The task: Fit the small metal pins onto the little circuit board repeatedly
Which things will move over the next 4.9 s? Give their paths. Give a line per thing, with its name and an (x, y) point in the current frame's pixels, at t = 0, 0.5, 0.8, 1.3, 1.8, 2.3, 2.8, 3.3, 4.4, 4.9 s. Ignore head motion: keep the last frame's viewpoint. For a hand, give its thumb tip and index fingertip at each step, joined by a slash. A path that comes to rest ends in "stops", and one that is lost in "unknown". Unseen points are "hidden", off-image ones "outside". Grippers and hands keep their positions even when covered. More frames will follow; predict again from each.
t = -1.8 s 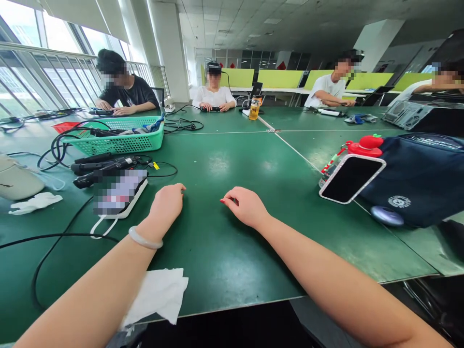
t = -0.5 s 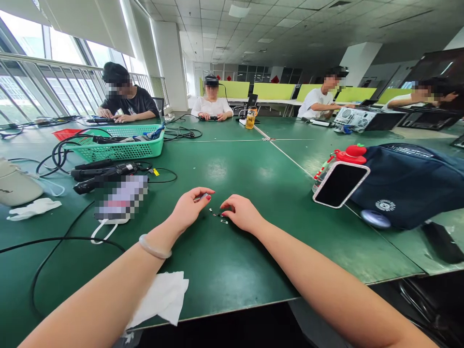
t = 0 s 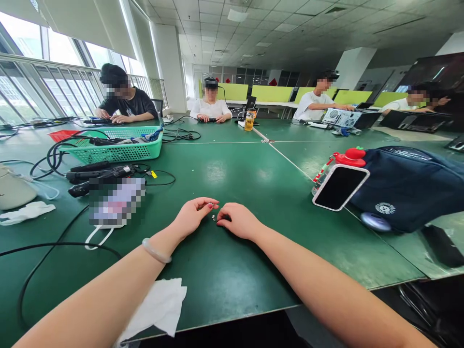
small blue circuit board: (202, 206) (212, 204) (216, 206) (216, 207) (217, 210) (215, 211) (210, 207) stops
left hand: (216, 205)/(218, 203) (213, 207)/(217, 201) (216, 212)/(220, 202) (217, 212)/(221, 201) (216, 214)/(223, 202) (215, 216)/(221, 201) (209, 210)/(215, 202) (210, 209)/(212, 203) (212, 211)/(206, 205) (211, 211)/(207, 206)
right hand: (218, 223)/(219, 223) (222, 207)/(217, 207) (224, 205)/(221, 204) (223, 208)/(219, 208) (222, 208)/(219, 209) (220, 210)/(218, 212) (216, 217)/(218, 217) (219, 216)/(219, 219) (219, 216)/(213, 216) (218, 215)/(218, 218)

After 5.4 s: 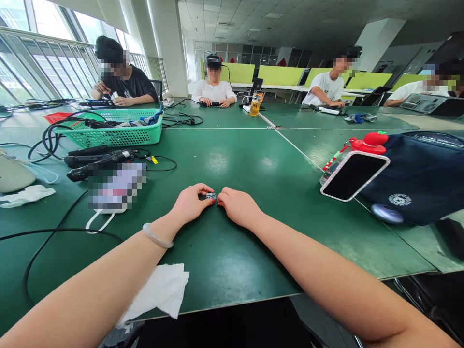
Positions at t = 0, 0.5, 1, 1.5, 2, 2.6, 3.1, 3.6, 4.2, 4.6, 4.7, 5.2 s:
small blue circuit board: (211, 195) (215, 200) (215, 200) (207, 192) (212, 194) (215, 196) (218, 197) (217, 199) (219, 202) stops
small silver metal clip pin: (229, 215) (229, 215) (229, 215) (229, 215) (229, 215) (229, 215) (228, 218) (227, 213) (230, 210) (231, 209) (231, 209) (226, 202)
left hand: (213, 200)/(213, 194) (219, 206)/(215, 200) (220, 207)/(217, 201) (209, 194)/(207, 189) (217, 199)/(213, 194) (221, 201)/(215, 196) (222, 202)/(216, 197) (222, 204)/(217, 199) (224, 209)/(219, 202) stops
right hand: (220, 202)/(222, 205) (225, 197)/(223, 201) (220, 198)/(220, 200) (212, 213)/(204, 208) (223, 197)/(223, 198) (222, 196)/(222, 197) (228, 221)/(231, 217) (227, 209)/(227, 214) (236, 206)/(237, 210) (236, 205)/(236, 209) (237, 205)/(237, 209) (228, 199)/(227, 203)

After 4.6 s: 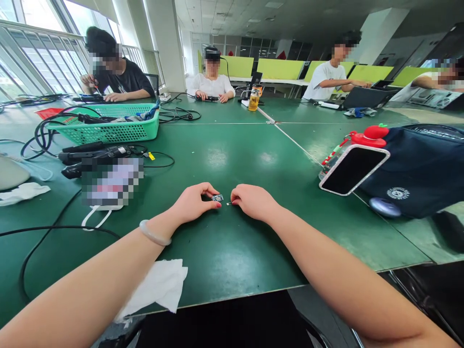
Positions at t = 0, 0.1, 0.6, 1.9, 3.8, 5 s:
small blue circuit board: (218, 198) (217, 198) (218, 197) (209, 191) hidden (165, 175)
small silver metal clip pin: (229, 204) (229, 204) (224, 197) hidden (207, 199) (207, 199)
left hand: (221, 205)/(217, 197) (221, 205)/(217, 197) (223, 205)/(217, 198) (214, 194)/(218, 188) unknown
right hand: (234, 200)/(235, 204) (235, 200)/(235, 204) (226, 194)/(225, 198) (213, 201)/(219, 200) (223, 201)/(222, 203) (223, 202)/(223, 204)

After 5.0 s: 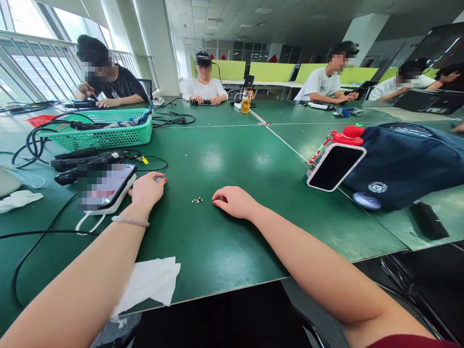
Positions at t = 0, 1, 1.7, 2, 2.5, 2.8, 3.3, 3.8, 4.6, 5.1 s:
small blue circuit board: (158, 179) (160, 179) (186, 189) (181, 186) (189, 187) (193, 188) (201, 189) (207, 189) stops
left hand: (165, 179)/(164, 177) (167, 180)/(166, 178) (195, 188)/(195, 187) (198, 184)/(199, 182) (211, 188)/(215, 186) (203, 186)/(209, 188) (201, 189)/(207, 187) (208, 193)/(211, 188) (209, 197)/(214, 188) (209, 199)/(214, 184)
right hand: (215, 202)/(215, 204) (215, 203)/(214, 204) (214, 203)/(214, 203) (214, 202)/(214, 203) (217, 203)/(214, 202) (214, 208)/(210, 205) (218, 195)/(213, 195) (218, 193)/(214, 193) (217, 194)/(213, 190) (218, 194)/(211, 189)

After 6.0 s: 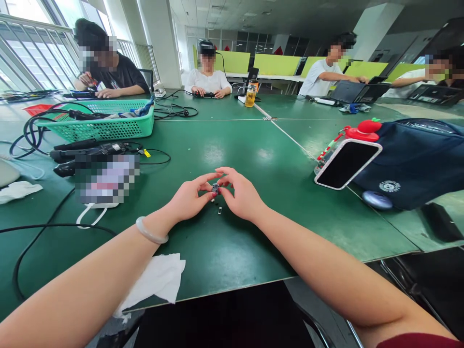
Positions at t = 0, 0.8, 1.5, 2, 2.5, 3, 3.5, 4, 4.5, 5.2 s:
small blue circuit board: (215, 188) (205, 181) (203, 182) (205, 184) (207, 191) (210, 192) (210, 192) (210, 192) (211, 192) (213, 189)
left hand: (215, 193)/(218, 175) (207, 186)/(211, 177) (207, 185)/(207, 180) (209, 188)/(206, 182) (211, 196)/(206, 189) (216, 198)/(207, 192) (217, 198)/(207, 192) (217, 198)/(208, 193) (218, 199)/(209, 193) (216, 196)/(213, 187)
right hand: (223, 189)/(216, 174) (221, 193)/(218, 186) (212, 200)/(213, 200) (215, 195)/(215, 199) (219, 191)/(219, 196) (216, 189)/(214, 194) (215, 191)/(215, 194) (215, 192)/(216, 194) (213, 191)/(218, 192) (217, 190)/(218, 192)

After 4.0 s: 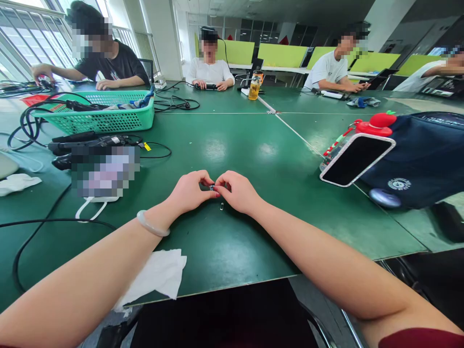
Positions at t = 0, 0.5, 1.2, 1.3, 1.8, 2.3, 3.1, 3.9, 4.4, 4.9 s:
small silver metal clip pin: (222, 206) (222, 206) (222, 206) (222, 206) (222, 206) (222, 206) (222, 206) (221, 206) (221, 200) (220, 190)
right hand: (216, 188)/(217, 190) (215, 187)/(220, 188) (219, 186)/(219, 188) (219, 185)/(220, 187) (227, 200)/(223, 197) (225, 199)/(225, 197) (221, 185)/(219, 186) (216, 209)/(228, 207) (227, 196)/(228, 201) (225, 185)/(225, 190)

